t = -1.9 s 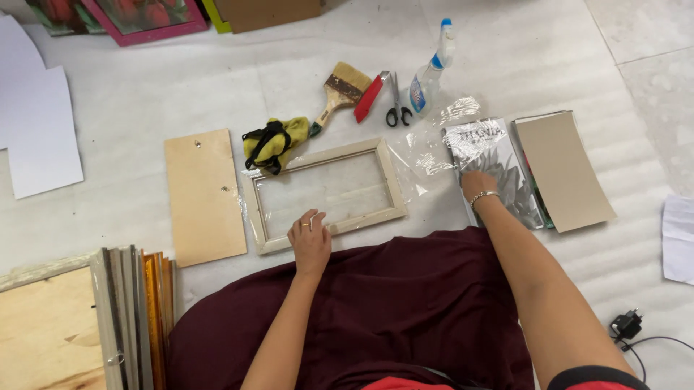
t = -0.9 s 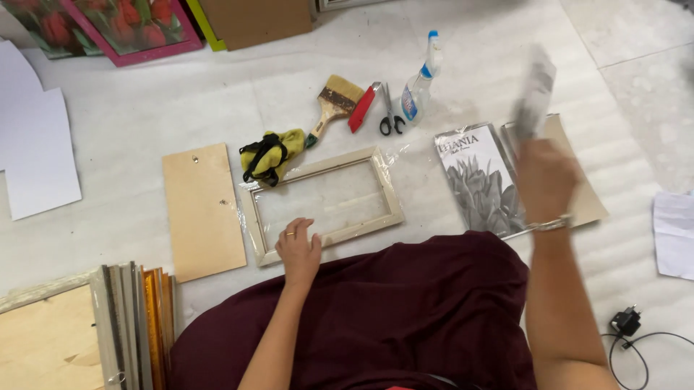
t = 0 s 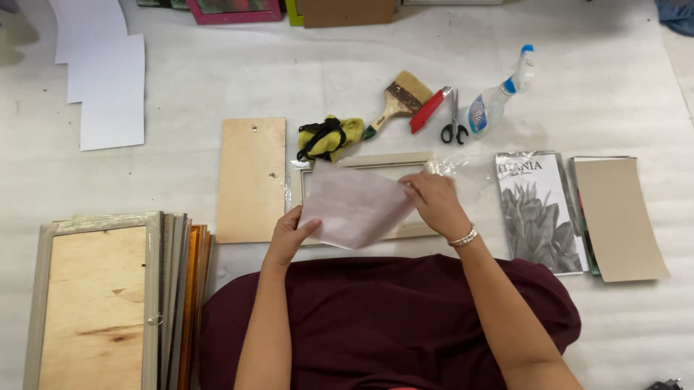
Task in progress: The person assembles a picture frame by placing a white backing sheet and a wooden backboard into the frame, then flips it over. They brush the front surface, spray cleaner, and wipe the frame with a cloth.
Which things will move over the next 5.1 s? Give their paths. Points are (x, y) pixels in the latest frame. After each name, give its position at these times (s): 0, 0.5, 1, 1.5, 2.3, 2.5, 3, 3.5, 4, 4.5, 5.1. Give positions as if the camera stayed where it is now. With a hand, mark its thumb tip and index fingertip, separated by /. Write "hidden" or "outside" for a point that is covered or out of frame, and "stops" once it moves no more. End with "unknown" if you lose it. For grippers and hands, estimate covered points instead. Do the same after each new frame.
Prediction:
yellow and black cloth: (329, 138) (329, 138) (329, 138) (329, 138) (322, 120) (321, 129) stops
clear plastic wrap: (464, 171) (464, 171) (464, 171) (464, 171) (464, 171) (458, 177) (439, 184) (368, 202) (359, 202) stops
left hand: (323, 223)/(318, 212) (315, 221)/(308, 219) (322, 223)/(319, 201) (325, 219)/(319, 200) (319, 155)/(313, 143) (324, 179)/(320, 170) (337, 232)/(334, 220) (329, 210)/(308, 202) (317, 213)/(306, 183) (310, 219)/(303, 192) (321, 216)/(312, 198)
right hand: (405, 190)/(401, 183) (411, 205)/(410, 189) (402, 214)/(404, 189) (394, 213)/(397, 189) (487, 180)/(497, 173) (476, 193)/(479, 202) (434, 168)/(455, 147) (346, 253)/(334, 225) (433, 199)/(432, 184) (419, 207)/(420, 189) (409, 208)/(414, 185)

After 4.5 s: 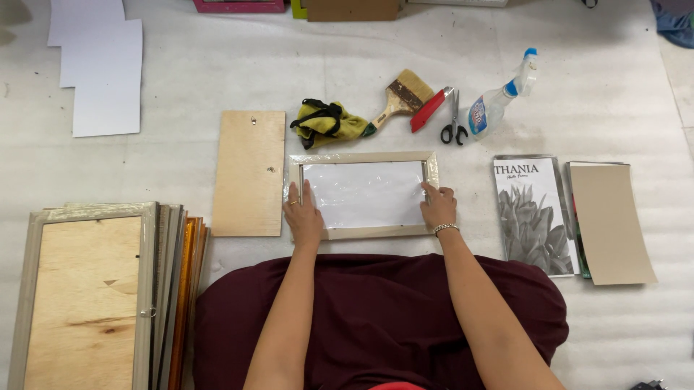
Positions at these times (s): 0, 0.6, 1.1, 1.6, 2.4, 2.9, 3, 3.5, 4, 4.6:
wooden backboard: (248, 173) (248, 173) (248, 173) (250, 173) (227, 112) (335, 117) (351, 131) (451, 174) (435, 183) (404, 186)
clear plastic wrap: (365, 194) (366, 193) (366, 194) (347, 198) stops
left hand: (313, 210)/(307, 183) (324, 208)/(315, 189) (320, 208)/(314, 188) (261, 201)/(210, 194) (197, 159)/(193, 155) (338, 182)/(328, 177) (367, 187)/(355, 185) (321, 211)/(322, 198) (307, 203)/(303, 181) (307, 201)/(304, 180)
right hand: (423, 203)/(424, 185) (413, 204)/(419, 181) (397, 206)/(402, 185) (361, 221)/(354, 203) (357, 222)/(351, 205) (432, 186)/(414, 186) (427, 187)/(414, 182) (524, 173)/(525, 163) (497, 176)/(503, 172) (460, 180)/(466, 179)

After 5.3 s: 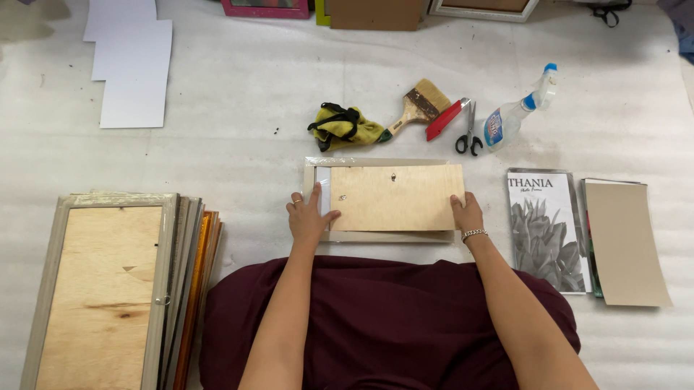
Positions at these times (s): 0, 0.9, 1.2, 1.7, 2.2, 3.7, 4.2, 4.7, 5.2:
wooden backboard: (396, 198) (382, 200) (379, 200) stops
left hand: (341, 211)/(317, 186) (326, 211)/(314, 181) (323, 211)/(318, 186) (321, 212)/(315, 187) (342, 231)/(314, 188) (412, 259)/(411, 229) (360, 234)/(356, 214) (310, 228)/(299, 208) (316, 230)/(294, 222)
right hand: (452, 196)/(457, 197) (430, 203)/(448, 189) (427, 205)/(445, 190) (427, 218)/(443, 189) (419, 229)/(437, 191) (417, 229)/(425, 202) (425, 229)/(431, 198) (427, 222)/(437, 194) (432, 229)/(438, 195)

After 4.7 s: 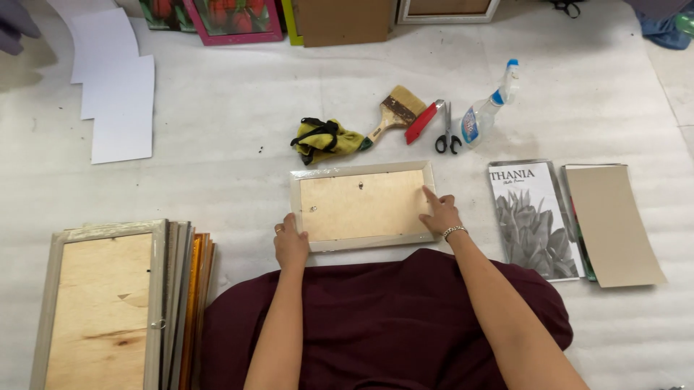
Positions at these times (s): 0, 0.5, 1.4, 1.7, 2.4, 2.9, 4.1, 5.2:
wide paintbrush with wooden handle: (396, 113) (396, 113) (396, 113) (396, 113) (396, 113) (396, 113) (450, 177) (440, 144)
left hand: (305, 235)/(292, 217) (310, 237)/(289, 231) (313, 235)/(299, 206) (324, 233)/(308, 197) (314, 242)/(290, 226) (302, 217)/(292, 211) (314, 222)/(274, 210) (316, 220)/(276, 208)
right hand: (419, 217)/(425, 190) (424, 224)/(427, 191) (424, 227)/(426, 193) (418, 218)/(427, 193) (428, 189)/(431, 183) (386, 139)/(375, 124) (439, 175)/(442, 162) (432, 140)/(441, 136)

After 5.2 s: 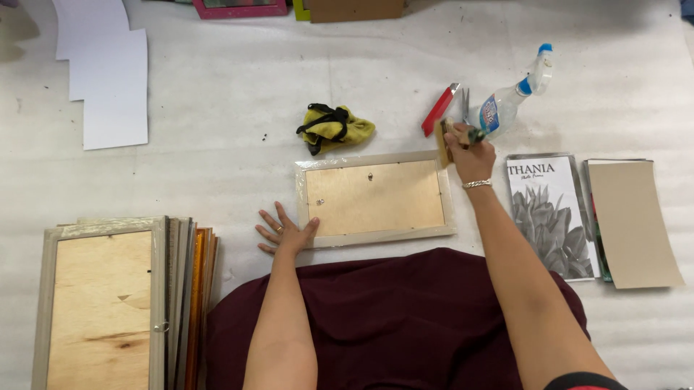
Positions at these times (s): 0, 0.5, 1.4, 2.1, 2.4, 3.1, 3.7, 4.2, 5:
wide paintbrush with wooden handle: (452, 140) (443, 132) (314, 210) (468, 175) (390, 168) (407, 163) (317, 173) (330, 211) (321, 201)
left hand: (317, 217)/(275, 203) (316, 218)/(276, 205) (276, 207)/(273, 202) (294, 208)/(276, 207) stops
right hand: (445, 136)/(454, 131) (435, 141)/(441, 130) (308, 219)/(308, 205) (457, 189)/(469, 176) (385, 176)/(389, 161) (404, 167)/(406, 153) (315, 183)/(317, 170) (322, 208)/(334, 208) (320, 205)/(325, 208)

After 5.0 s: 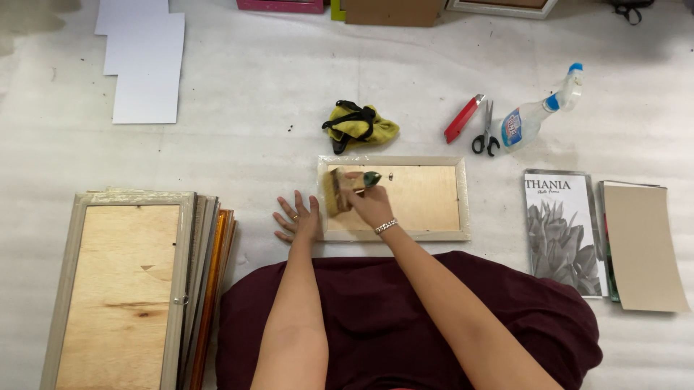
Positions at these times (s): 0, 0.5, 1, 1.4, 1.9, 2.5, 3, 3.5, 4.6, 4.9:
wide paintbrush with wooden handle: (343, 188) (477, 173) (333, 198) (466, 197) (366, 216) (431, 207) (446, 208) (412, 204) (361, 209) (372, 141)
right hand: (342, 191)/(346, 195) (473, 171)/(478, 174) (323, 200)/(328, 193) (461, 195)/(470, 196) (365, 229)/(363, 214) (438, 209)/(435, 195) (445, 206)/(446, 196) (416, 200)/(413, 190) (357, 209)/(360, 204) (372, 148)/(374, 144)

